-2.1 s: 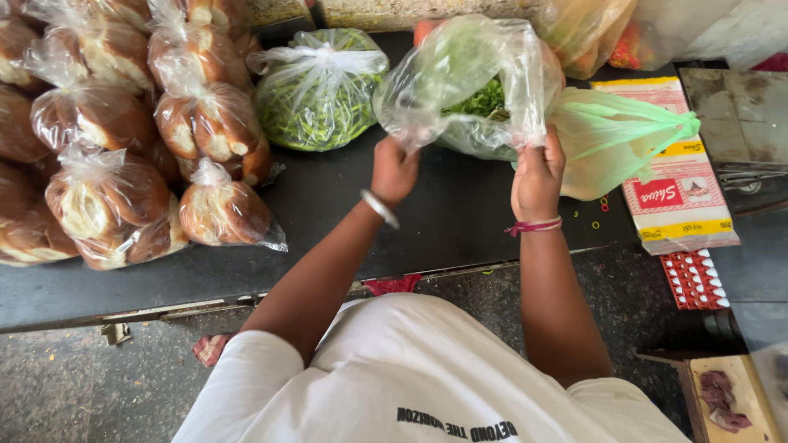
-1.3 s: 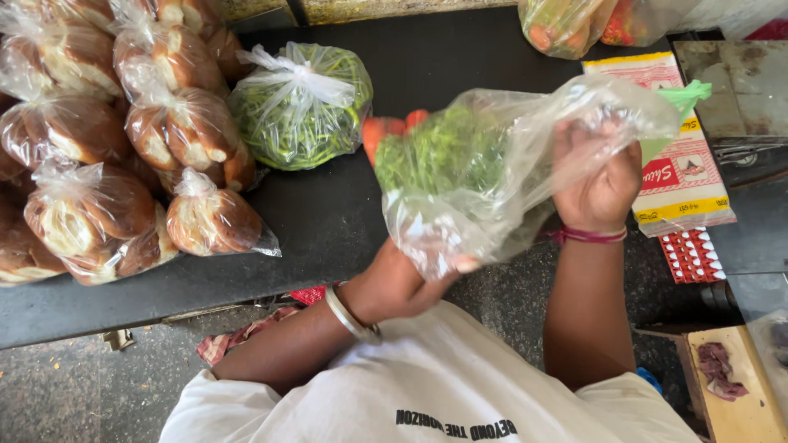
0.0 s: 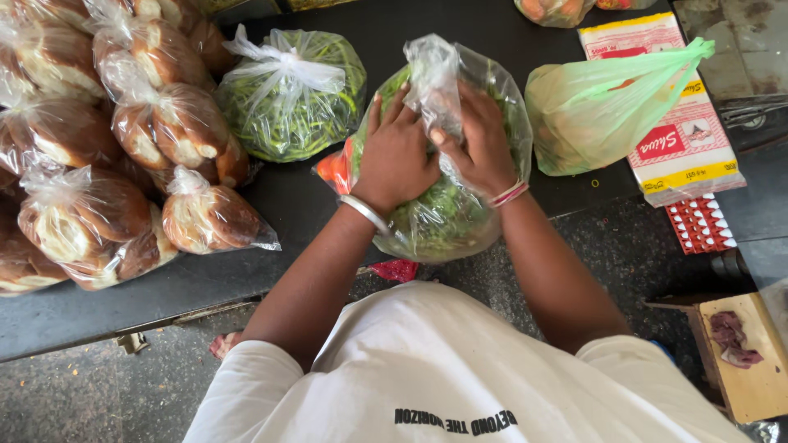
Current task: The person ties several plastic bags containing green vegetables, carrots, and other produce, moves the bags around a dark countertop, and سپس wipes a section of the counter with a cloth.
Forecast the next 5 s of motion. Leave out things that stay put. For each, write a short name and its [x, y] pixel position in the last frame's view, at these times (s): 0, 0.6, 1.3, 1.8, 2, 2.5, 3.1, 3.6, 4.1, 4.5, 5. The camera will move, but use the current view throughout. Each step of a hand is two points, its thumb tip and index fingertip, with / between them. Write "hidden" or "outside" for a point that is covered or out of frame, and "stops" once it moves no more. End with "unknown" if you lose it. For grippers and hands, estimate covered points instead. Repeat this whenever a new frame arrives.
clear plastic bag of leafy greens and carrots: [441, 160] [436, 174] [441, 173] [437, 139] [455, 141] [427, 187] [422, 177] [426, 181] stops
left hand: [440, 149]/[437, 111] [433, 162]/[426, 128] [421, 151]/[422, 134] [504, 235]/[495, 181] [532, 310]/[531, 238] [536, 131]/[524, 88] [395, 171]/[362, 150] [394, 189]/[389, 169] [402, 190]/[402, 182] stops
right hand: [432, 134]/[438, 88] [428, 141]/[433, 109] [563, 71]/[550, 27] [470, 239]/[506, 141] [495, 169]/[451, 130] [452, 216]/[435, 206] [460, 194]/[443, 192] [484, 128]/[473, 123] [452, 134]/[449, 130] stops

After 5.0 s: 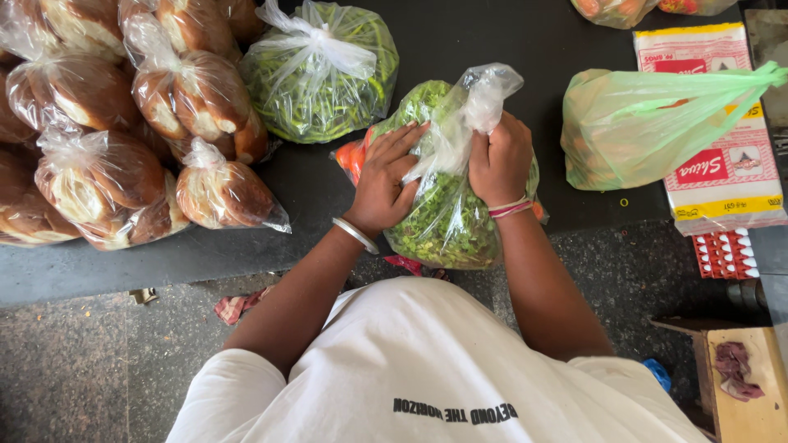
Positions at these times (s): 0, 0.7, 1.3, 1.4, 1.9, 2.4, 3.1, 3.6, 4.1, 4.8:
left hand: [417, 182]/[415, 172] [428, 131]/[439, 137] [450, 169]/[464, 172] [430, 159]/[457, 161] [416, 147]/[427, 132] [407, 148]/[388, 138] [418, 172]/[419, 135] [426, 173]/[434, 155] [438, 174]/[425, 151] [398, 188]/[381, 179]
right hand: [476, 129]/[473, 123] [508, 200]/[489, 178] [460, 120]/[443, 111] [452, 112]/[435, 110] [446, 124]/[419, 86] [423, 161]/[408, 128] [447, 156]/[424, 90] [420, 163]/[422, 108] [441, 169]/[423, 148] [534, 156]/[528, 160]

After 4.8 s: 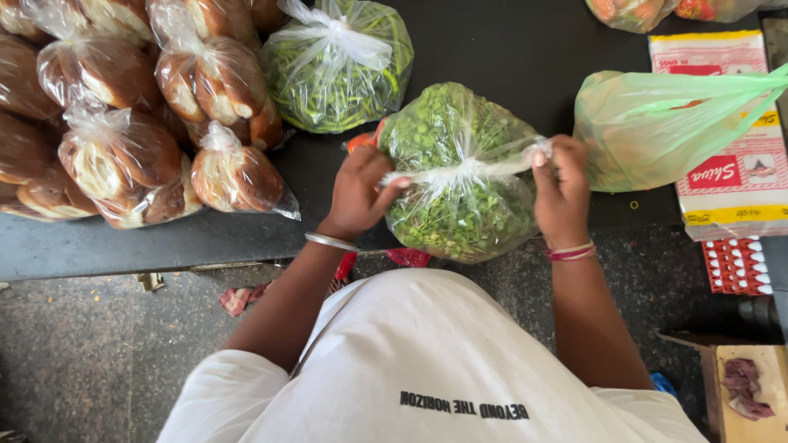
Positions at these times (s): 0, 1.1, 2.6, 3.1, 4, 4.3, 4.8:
clear plastic bag of leafy greens and carrots: [458, 172] [388, 154] [334, 128] stops
light green plastic bag of produce: [650, 128] [650, 128] [604, 116] [624, 141] [649, 100] [592, 118] [601, 90]
left hand: [405, 183]/[389, 174] [382, 220]/[333, 166] [468, 218]/[469, 161] [605, 178]/[599, 131] [602, 28]/[604, 29] [622, 79]/[617, 83] [574, 173]/[584, 149]
right hand: [542, 156]/[536, 160] [439, 165]/[457, 137] [521, 169]/[532, 183] [565, 251]/[580, 251] [553, 148]/[544, 129] [650, 116]/[619, 88] [599, 129]/[589, 67]

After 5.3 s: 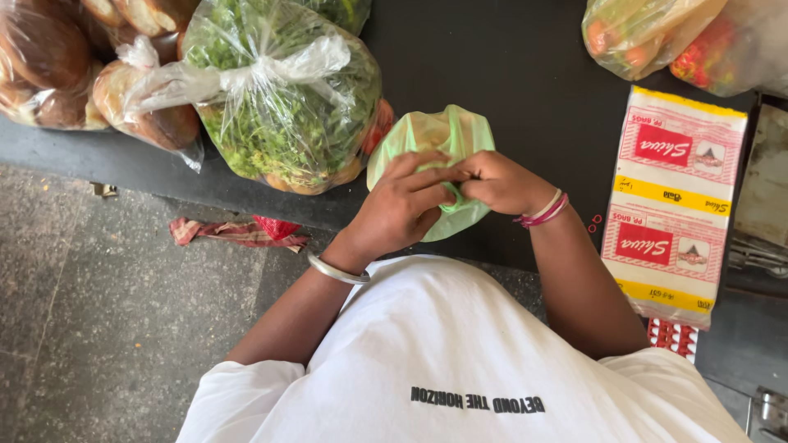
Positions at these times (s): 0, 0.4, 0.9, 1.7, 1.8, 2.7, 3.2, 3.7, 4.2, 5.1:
light green plastic bag of produce: [433, 160] [427, 162] [422, 167] [421, 167] [420, 169] [428, 167] [410, 167] [415, 166] [416, 166] [427, 169]
left hand: [433, 203]/[445, 194] [414, 178]/[411, 161] [403, 159]/[389, 149] [404, 163]/[395, 160] [407, 164]/[392, 164] [374, 166]/[361, 168] [414, 193]/[406, 145] [414, 191]/[402, 147] [410, 188]/[399, 148] [377, 200]/[367, 194]
right hand: [464, 189]/[448, 188] [454, 179]/[465, 160] [432, 190]/[435, 173] [429, 177]/[426, 167] [428, 182]/[422, 175] [503, 188]/[512, 196] [417, 171]/[421, 127] [414, 167]/[419, 131] [411, 166]/[419, 129] [539, 149]/[532, 177]

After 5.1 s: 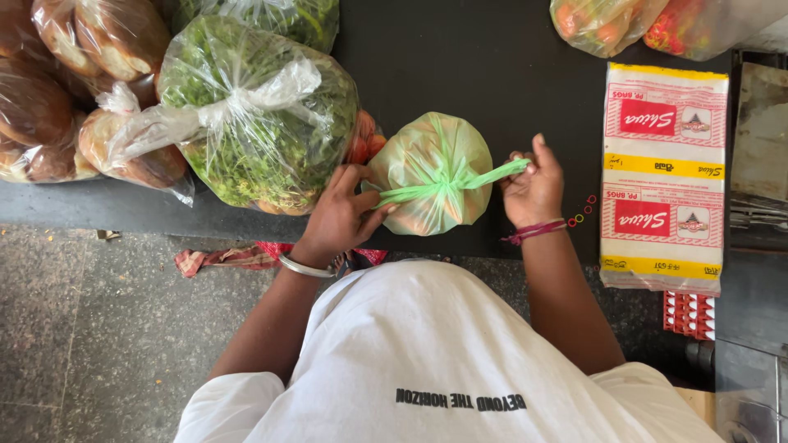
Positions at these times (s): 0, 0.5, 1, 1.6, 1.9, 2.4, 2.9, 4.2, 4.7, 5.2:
light green plastic bag of produce: [432, 174] [427, 172] [428, 173] [451, 185] [439, 182] [439, 175] [430, 178] [442, 174] [438, 169] [437, 167]
left hand: [388, 210]/[377, 206] [441, 201]/[426, 155] [434, 195]/[422, 158] [476, 149]/[490, 109] [491, 145]/[522, 119] [465, 149]/[483, 111] [427, 175]/[424, 156] [430, 162]/[426, 157] [394, 158]/[385, 152] [409, 232]/[373, 159]
right hand: [541, 139]/[537, 167] [434, 175]/[427, 140] [432, 175]/[429, 143] [461, 180]/[484, 142] [449, 220]/[455, 174] [476, 178]/[461, 149] [444, 165]/[426, 144] [481, 164]/[475, 164] [504, 170]/[500, 160] [438, 220]/[491, 154]

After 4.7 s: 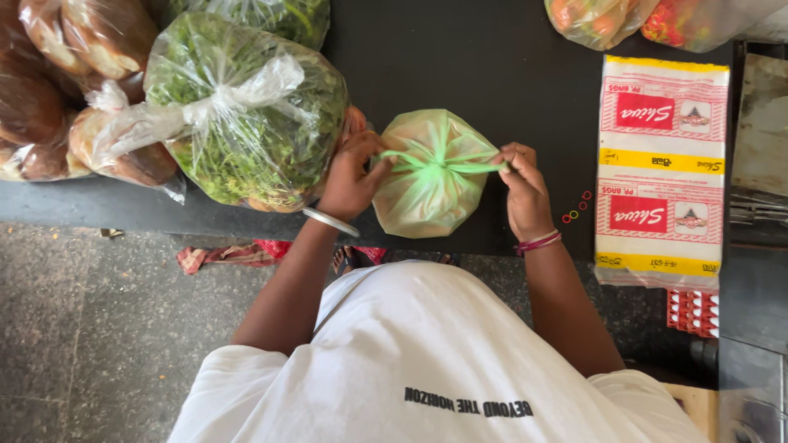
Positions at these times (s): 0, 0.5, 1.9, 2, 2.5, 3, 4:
light green plastic bag of produce: [431, 172] [429, 170] [384, 4] stops
yellow-orange plastic bag of vegetables: [596, 21] [596, 21] [599, 2] outside [505, 130] [486, 159] [454, 180]
left hand: [390, 159]/[381, 154] [405, 234]/[369, 160] [428, 201]/[429, 176] [433, 201]/[434, 178] [439, 200]/[430, 150] [422, 208]/[417, 152] [418, 216]/[397, 144]
right hand: [501, 171]/[497, 161] [435, 222]/[488, 155] outside outside [438, 244]/[417, 201] [524, 191]/[549, 145] [567, 145]/[587, 118]

